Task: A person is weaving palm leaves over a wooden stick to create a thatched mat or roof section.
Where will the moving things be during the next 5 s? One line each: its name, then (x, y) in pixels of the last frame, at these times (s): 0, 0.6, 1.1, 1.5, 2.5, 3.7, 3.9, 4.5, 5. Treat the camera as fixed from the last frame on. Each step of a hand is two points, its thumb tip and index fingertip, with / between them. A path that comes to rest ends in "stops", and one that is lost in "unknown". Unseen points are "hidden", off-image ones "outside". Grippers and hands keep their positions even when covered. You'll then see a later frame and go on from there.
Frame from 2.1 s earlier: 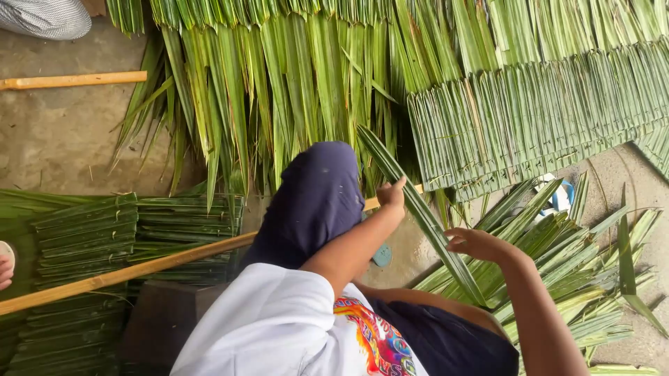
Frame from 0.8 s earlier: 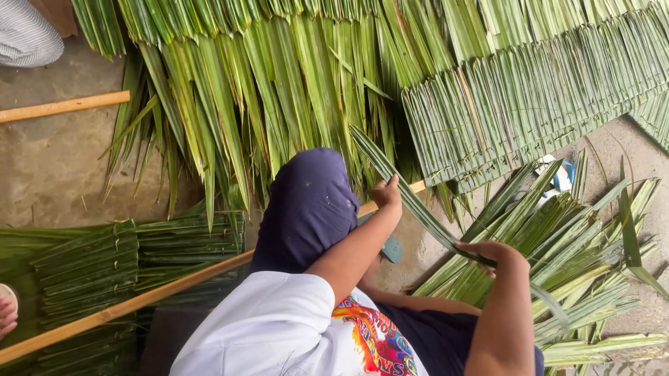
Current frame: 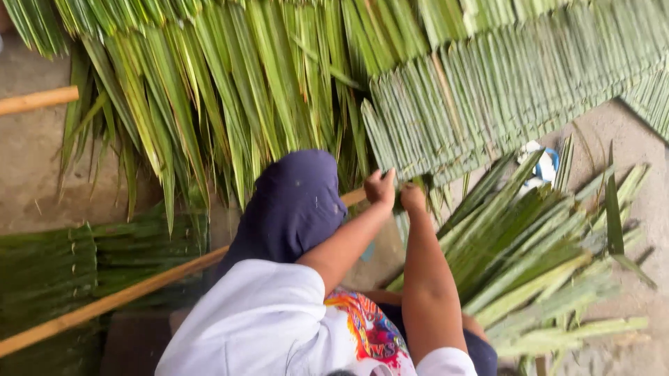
long green palm leaf: (385, 162) (372, 207) (369, 200) (373, 206) (379, 194) (372, 181) (370, 179) (364, 185) (356, 191)
long green palm leaf: hidden hidden (469, 232) (465, 229) (413, 186) (386, 188) (383, 187) (376, 189) (369, 191)
left hand: (392, 169)/(387, 177) (371, 178)/(363, 182) (370, 177)/(358, 176) (378, 181)/(355, 178) (377, 172)/(363, 168) (382, 172)/(377, 167) (380, 172)/(376, 167) (365, 169)/(360, 170) (359, 168)/(342, 165)
right hand: (402, 186)/(402, 187) (396, 248)/(392, 254) (433, 248)/(455, 259) (454, 257)/(456, 251) (424, 223)/(422, 211) (391, 209)/(390, 202) (388, 209)/(387, 201) (379, 200)/(382, 204) (373, 197)/(378, 203)

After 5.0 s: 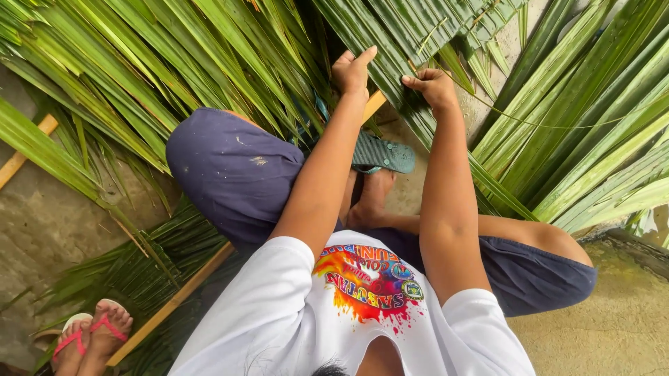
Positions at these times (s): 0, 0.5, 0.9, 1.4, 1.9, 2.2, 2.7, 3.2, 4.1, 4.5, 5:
left hand: (371, 48)/(354, 53) (369, 41)/(350, 47) (387, 57)/(379, 63) (393, 59)/(368, 73) (393, 59)/(367, 75) (395, 60)/(368, 76) (395, 60)/(368, 76) (388, 65)/(368, 79) (391, 64)/(370, 83) (389, 60)/(368, 83) (386, 65)/(362, 85)
right hand: (404, 79)/(413, 83) (404, 83)/(409, 85) (402, 79)/(406, 78) (395, 81)/(409, 84) (396, 83)/(407, 85) (395, 81)/(405, 83) (395, 85)/(407, 87) (401, 88)/(406, 86) (403, 87)/(411, 86) (412, 96)/(412, 86) (390, 105)/(405, 89)

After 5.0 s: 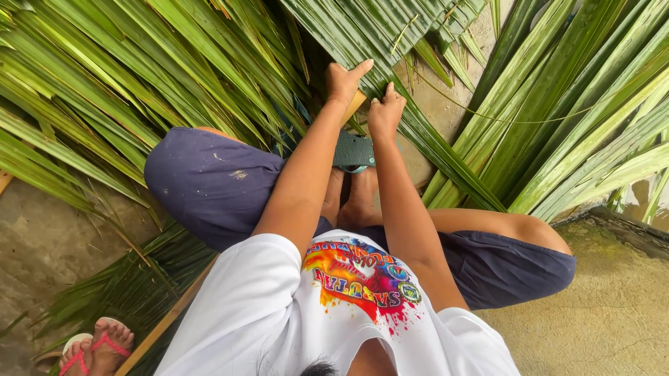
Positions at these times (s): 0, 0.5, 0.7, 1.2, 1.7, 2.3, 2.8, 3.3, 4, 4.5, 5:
long green palm leaf: (378, 79) (360, 74) (361, 69) (357, 73) (369, 67) (370, 67) (356, 53) (341, 36) (336, 29) stops
left hand: (369, 60)/(347, 82) (358, 60)/(345, 64) (351, 59)/(336, 57) (348, 65)/(335, 64) (365, 58)/(352, 66) (362, 50)/(342, 74) (362, 53)/(342, 74) (352, 44)/(358, 43) (359, 40)/(342, 63) (357, 39)/(339, 66) (357, 40)/(341, 69)
right hand: (377, 100)/(391, 83) (359, 92)/(379, 77) (359, 79)/(380, 71) (355, 84)/(376, 77) (375, 79)/(391, 71) (380, 75)/(386, 71) (375, 60)/(372, 65) (379, 54)/(378, 62) (376, 52)/(378, 62) (377, 46)/(373, 46) (389, 54)/(380, 49)

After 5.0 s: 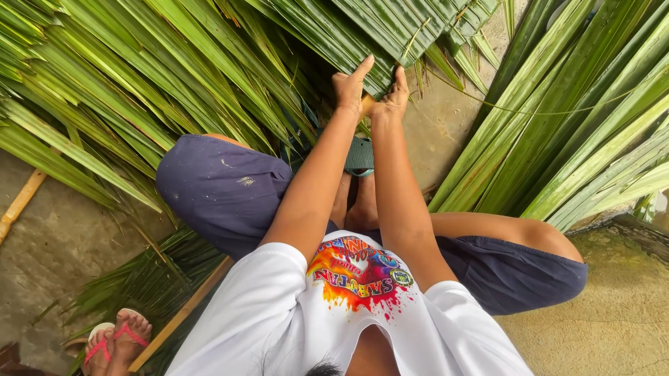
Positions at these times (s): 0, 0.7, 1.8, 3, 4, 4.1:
palm thatch panel on a wooden stick: (402, 21) (399, 24) (395, 27) (394, 14) (389, 10) (386, 6)
thin stitching strip: (512, 111) (512, 111) (512, 111) hidden (502, 41) (501, 46)
left hand: (368, 57)/(352, 86) (368, 54)/(351, 81) (378, 50)/(356, 78) (378, 49)/(357, 74) (383, 49)/(364, 73) (381, 49)/(363, 72)
right hand: (402, 67)/(393, 62) (378, 101)/(377, 96) (397, 85)/(390, 88) (396, 48)/(399, 48) stops

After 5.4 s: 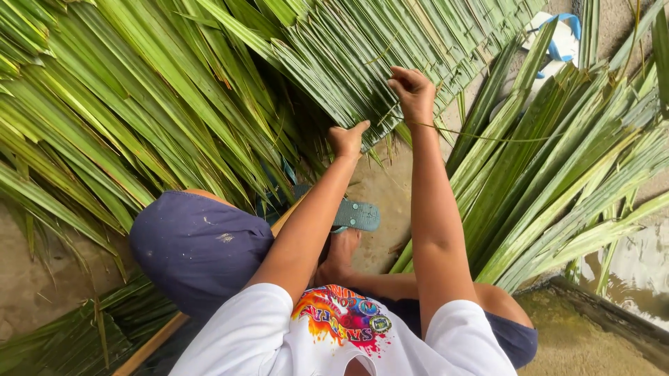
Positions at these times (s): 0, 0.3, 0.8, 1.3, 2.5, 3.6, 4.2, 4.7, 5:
long green palm leaf: (337, 107) (334, 111) (336, 111) (340, 110) (347, 119) hidden hidden (347, 116) (341, 114)
palm thatch panel on a wooden stick: (387, 52) (379, 66) (372, 75) (383, 81) (386, 104) (372, 128) (370, 128) (381, 110) (374, 106)
thin stitching strip: (481, 137) (459, 137) (422, 198) (432, 164) (446, 211) (473, 244) (485, 268) (534, 151) (513, 200)
left hand: (366, 121)/(350, 139) (368, 125)/(350, 140) (365, 124)/(346, 139) (363, 120)/(350, 135) (366, 123)/(357, 138) (367, 124)/(359, 125) (367, 125)/(362, 128) (365, 120)/(348, 132) (363, 122)/(359, 125)
right hand: (388, 81)/(391, 67) (369, 71)/(369, 55) (383, 47)/(385, 47) (383, 120)/(393, 121) (379, 120)/(385, 124) (375, 122)/(379, 127) (375, 122)/(375, 123) (384, 136)/(388, 129) (374, 139)/(374, 134)

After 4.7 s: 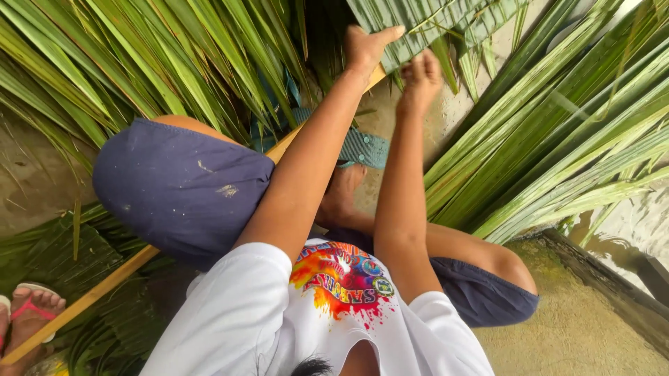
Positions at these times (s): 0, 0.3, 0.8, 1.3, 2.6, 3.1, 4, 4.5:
long green palm leaf: (374, 16) (368, 11) (367, 8) (368, 8) (369, 15) (370, 12) outside outside
palm thatch panel on a wooden stick: (423, 16) (417, 9) (416, 9) (414, 11) (416, 21) (417, 19) outside outside
thin stitching strip: (596, 120) (544, 172) (521, 196) (477, 226) (504, 221) (504, 216) (473, 212) (553, 137)
left hand: (398, 27)/(372, 41) (396, 32)/(389, 35) (396, 29)/(385, 30) (396, 27)/(383, 31) (396, 34)/(388, 31) (398, 32)/(390, 30) (404, 15)/(371, 33) (408, 6)/(376, 24)
right hand: (415, 55)/(423, 46) (400, 55)/(403, 48) (400, 50)/(402, 48) (408, 41)/(410, 39) (401, 44)/(398, 45) (400, 42)/(396, 44) (412, 53)/(415, 46) (382, 69)/(384, 70)

